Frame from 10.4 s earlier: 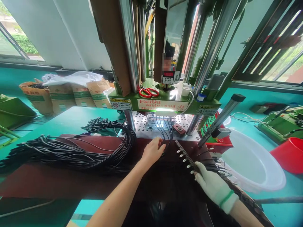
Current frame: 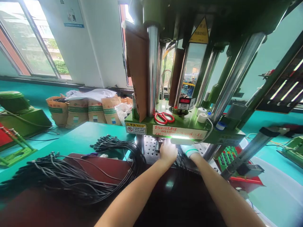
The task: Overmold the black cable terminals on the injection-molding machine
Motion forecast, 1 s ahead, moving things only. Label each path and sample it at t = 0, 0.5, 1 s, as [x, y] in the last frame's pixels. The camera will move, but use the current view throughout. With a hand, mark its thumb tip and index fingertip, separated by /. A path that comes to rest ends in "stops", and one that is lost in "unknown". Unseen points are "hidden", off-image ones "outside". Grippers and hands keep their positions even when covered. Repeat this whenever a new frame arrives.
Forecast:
left hand: [175, 150]/[174, 147] [175, 183]/[175, 187] [179, 174]/[176, 175]

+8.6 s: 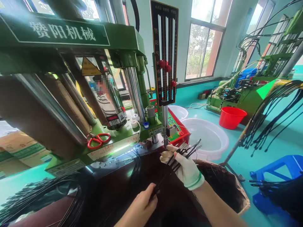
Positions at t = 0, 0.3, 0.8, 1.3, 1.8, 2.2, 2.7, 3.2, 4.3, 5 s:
long metal terminal holder bar: hidden hidden hidden hidden hidden hidden hidden [144, 145] [162, 162] [161, 163]
small bunch of black cables: [168, 173] [185, 159] [192, 156] [201, 160] [198, 169] [190, 179] [167, 186] [147, 187] [164, 180] [162, 180]
left hand: [157, 195]/[158, 195] [185, 160]/[186, 161] [196, 156]/[198, 161] [203, 156]/[202, 164] [205, 172]/[205, 178] [195, 176]/[197, 183] [167, 177]/[174, 183] [144, 181]/[148, 189] [168, 178]/[166, 184] [165, 176]/[165, 183]
right hand: [177, 152]/[171, 147] [188, 151]/[179, 143] [199, 154]/[194, 147] [203, 157]/[188, 148] [204, 165]/[188, 155] [182, 166]/[170, 163] [153, 183]/[147, 177] [152, 154]/[148, 151] [172, 170]/[167, 166] [172, 171]/[168, 165]

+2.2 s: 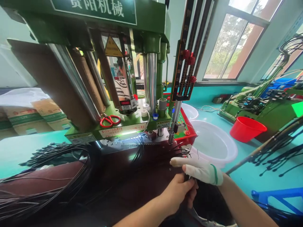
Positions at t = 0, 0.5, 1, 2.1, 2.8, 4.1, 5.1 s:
long metal terminal holder bar: hidden hidden [149, 136] [164, 156] [163, 157] [162, 160] [162, 160]
small bunch of black cables: [189, 180] [164, 179] [145, 175] [162, 173] [160, 173] [157, 170] [158, 174]
left hand: [196, 179]/[196, 186] [167, 171]/[172, 178] [145, 169]/[147, 176] [167, 173]/[164, 177] [165, 170]/[163, 176] [160, 164]/[157, 171] [155, 161]/[154, 170]
right hand: [185, 165]/[173, 160] [153, 173]/[148, 166] [155, 145]/[152, 142] [172, 166]/[168, 161] [172, 167]/[169, 160] [171, 169]/[169, 163] [171, 169]/[169, 163]

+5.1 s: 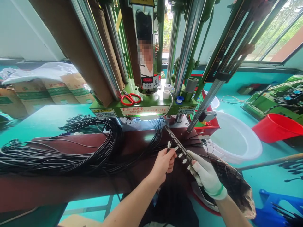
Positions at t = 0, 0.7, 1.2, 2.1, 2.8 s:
left hand: [176, 148]/[174, 156] [175, 149]/[173, 157] [165, 141]/[166, 143] [171, 146]/[168, 155] [166, 144]/[163, 156]

